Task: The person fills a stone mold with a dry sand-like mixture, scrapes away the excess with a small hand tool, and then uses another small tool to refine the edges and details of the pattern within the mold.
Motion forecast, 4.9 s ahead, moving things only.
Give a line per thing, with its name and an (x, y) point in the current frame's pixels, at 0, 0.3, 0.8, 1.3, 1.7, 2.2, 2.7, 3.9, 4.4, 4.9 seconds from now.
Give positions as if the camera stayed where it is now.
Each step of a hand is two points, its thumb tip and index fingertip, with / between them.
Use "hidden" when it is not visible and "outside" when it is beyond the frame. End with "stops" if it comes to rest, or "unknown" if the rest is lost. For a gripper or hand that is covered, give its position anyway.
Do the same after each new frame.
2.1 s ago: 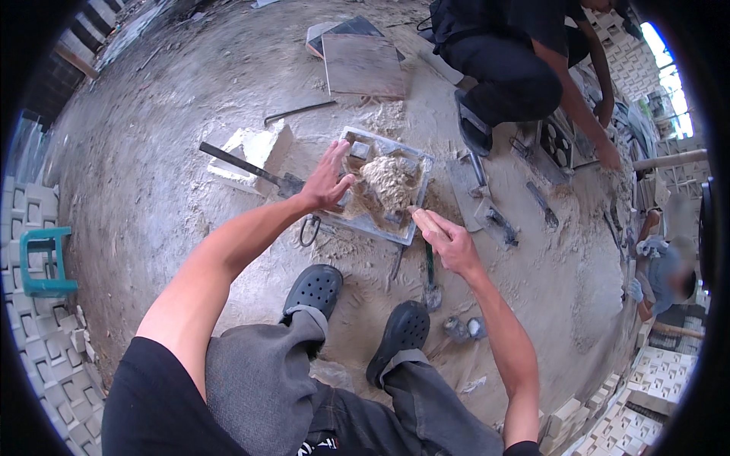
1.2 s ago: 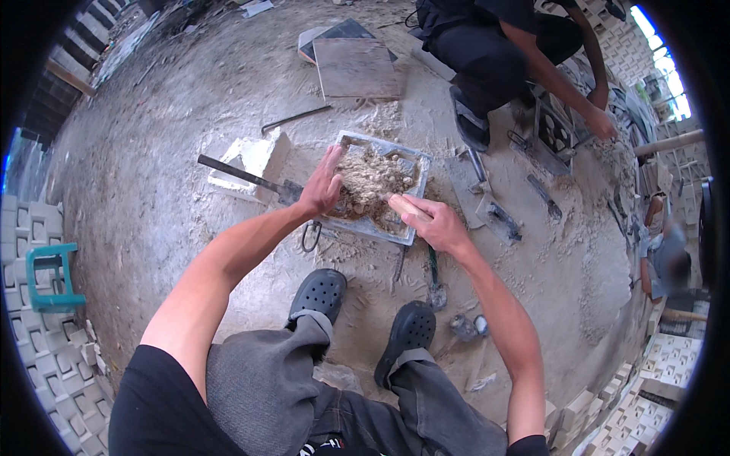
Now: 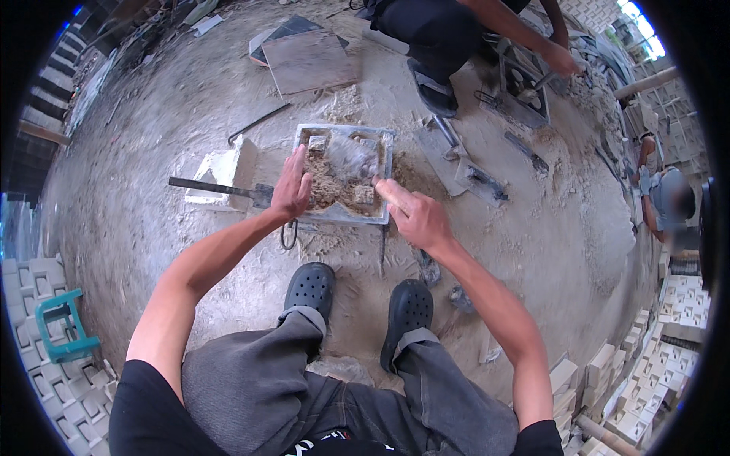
wooden-handled trowel: (372, 177) (365, 178) (447, 185) (530, 236) (546, 206) (550, 177) (559, 171) (524, 220) (497, 199) (378, 171)
left hand: (308, 174)/(301, 146) (309, 172)/(299, 144) (342, 206)/(341, 161) (329, 229)/(340, 182) (316, 228)/(335, 184) (309, 229)/(326, 186) (310, 236)/(328, 191) (329, 229)/(340, 178) (320, 223)/(307, 160) (329, 201)/(292, 143)
right hand: (392, 207)/(384, 181) (388, 209)/(385, 181) (454, 221)/(463, 202) (533, 242)/(528, 247) (547, 209)/(540, 218) (553, 181)/(546, 189) (560, 166)/(552, 176) (525, 226)/(520, 233) (506, 225)/(508, 216) (404, 193)/(407, 172)

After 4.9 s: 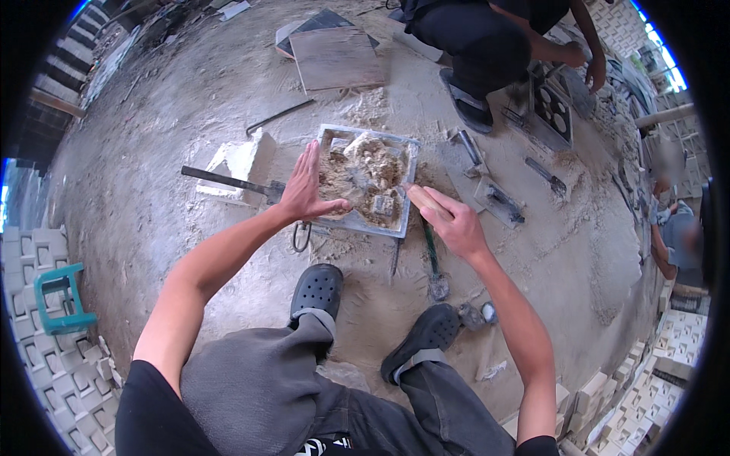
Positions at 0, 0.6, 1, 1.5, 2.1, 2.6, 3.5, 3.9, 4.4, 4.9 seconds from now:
wooden-handled trowel: (401, 184) (370, 183) (369, 166) (372, 147) (371, 154) (380, 166) (380, 212) (375, 226) (414, 201) (556, 274)
left hand: (347, 208)/(314, 143) (341, 187)/(317, 136) (344, 181)/(317, 133) (349, 173)/(320, 125) (312, 128)/(300, 116) (303, 126)/(309, 124) (327, 225)/(305, 163) (318, 231)/(293, 171) (337, 211)/(329, 158) (365, 211)/(366, 154)
right hand: (426, 210)/(430, 187) (391, 198)/(395, 184) (389, 184)/(393, 167) (392, 175)/(384, 150) (396, 187)/(385, 159) (399, 195)/(387, 173) (409, 240)/(396, 218) (408, 251)/(394, 233) (432, 245)/(440, 217) (548, 274)/(550, 277)

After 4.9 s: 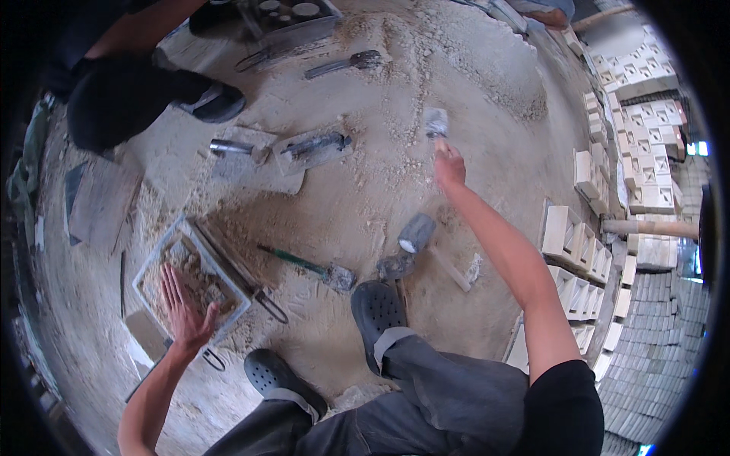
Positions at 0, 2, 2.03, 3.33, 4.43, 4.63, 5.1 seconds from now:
wooden-handled trowel: (438, 135) (431, 68) (446, 65) (221, 273) (252, 221) (286, 204) (366, 179)
left hand: (214, 305)/(167, 269) (234, 300)/(189, 258) (238, 296)/(194, 254) (229, 321)/(166, 302) (227, 248)/(167, 244) (212, 236)/(160, 233) (196, 214)/(162, 204)
right hand: (429, 145)/(435, 142) (436, 70)/(435, 73) (444, 70)/(445, 72) (263, 278)/(244, 256) (288, 241)/(279, 214) (321, 229)/(318, 200) (384, 203)/(387, 185)

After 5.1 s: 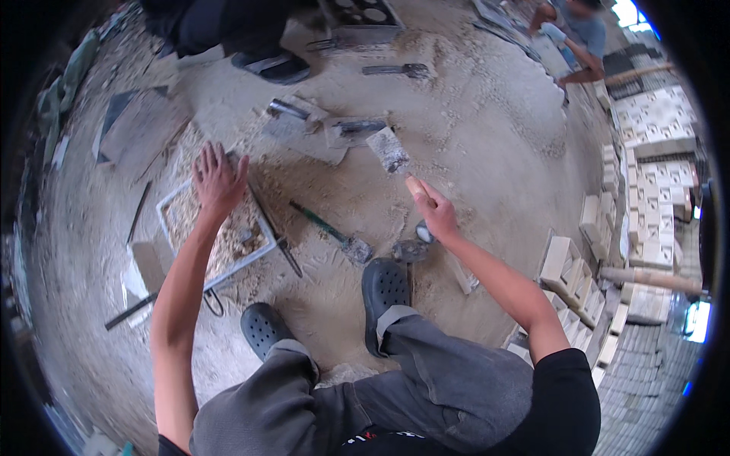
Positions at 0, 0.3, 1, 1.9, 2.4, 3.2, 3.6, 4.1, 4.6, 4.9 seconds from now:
wooden-handled trowel: (403, 170) (444, 136) (436, 61) (506, 114) (478, 116) (260, 198) (240, 227) (219, 236) (243, 210) (308, 175)
left hand: (243, 160)/(212, 143) (252, 198)/(229, 156) (250, 211)/(225, 169) (250, 210)/(228, 167) (239, 242)/(228, 194) (232, 278)/(172, 256) (240, 264)/(173, 248) (229, 266)/(173, 254) (239, 251)/(179, 242) (239, 208)/(186, 197)
right hand: (415, 193)/(420, 181) (447, 146)/(451, 148) (435, 59)/(436, 71) (503, 111)/(506, 120) (486, 124)/(487, 122) (304, 203)/(295, 183) (282, 231)/(258, 220) (268, 237)/(238, 234) (290, 222)/(267, 209) (346, 208)/(337, 184)

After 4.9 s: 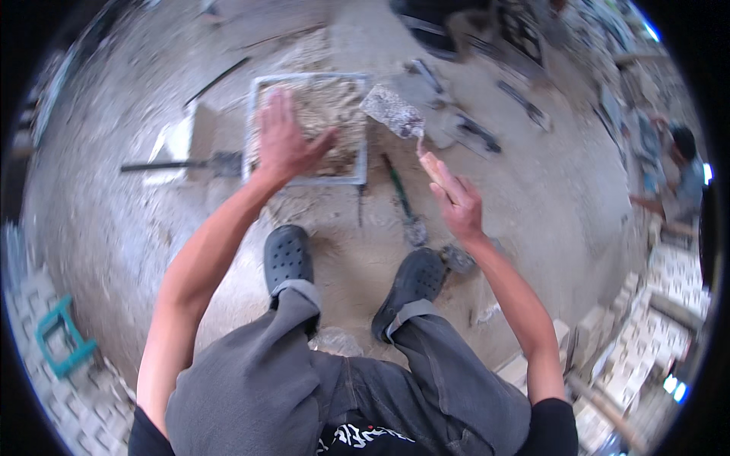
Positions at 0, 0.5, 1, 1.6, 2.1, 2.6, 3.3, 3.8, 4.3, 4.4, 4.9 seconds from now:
wooden-handled trowel: (419, 139) (527, 187) (555, 171) (564, 154) (565, 171) (535, 179) (420, 131) (322, 134) (327, 126) (324, 136) (322, 147)
left hand: (334, 130)/(285, 91) (321, 132)/(303, 82) (313, 144)/(298, 86) (297, 149)/(280, 90) (314, 147)/(301, 91) (300, 159)/(295, 98) (288, 169)/(246, 114) (296, 168)/(243, 113) (289, 167)/(249, 125) (285, 170)/(252, 131) (272, 174)/(241, 144)
right hand: (434, 188)/(441, 163) (528, 199)/(527, 199) (555, 170)/(552, 181) (564, 151)/(557, 157) (568, 168)/(561, 181) (539, 188)/(536, 189) (448, 165)/(449, 146) (360, 165)/(346, 138) (365, 166)/(350, 142) (367, 169)/(351, 146) (367, 178)/(349, 155)

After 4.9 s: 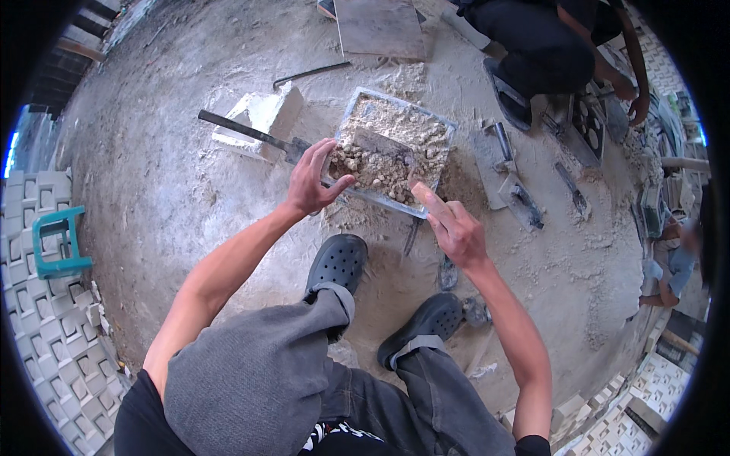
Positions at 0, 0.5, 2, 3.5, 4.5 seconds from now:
wooden-handled trowel: (408, 176) (398, 182) (408, 148) (384, 130) (423, 174)
left hand: (352, 180)/(335, 141) (350, 173)/(342, 161) (387, 198)/(388, 158) (383, 112)/(361, 89) (397, 131)/(377, 87)
right hand: (435, 216)/(431, 192) (425, 222)/(422, 196) (437, 180)/(426, 152) (384, 155)/(399, 136) (415, 171)/(419, 157)

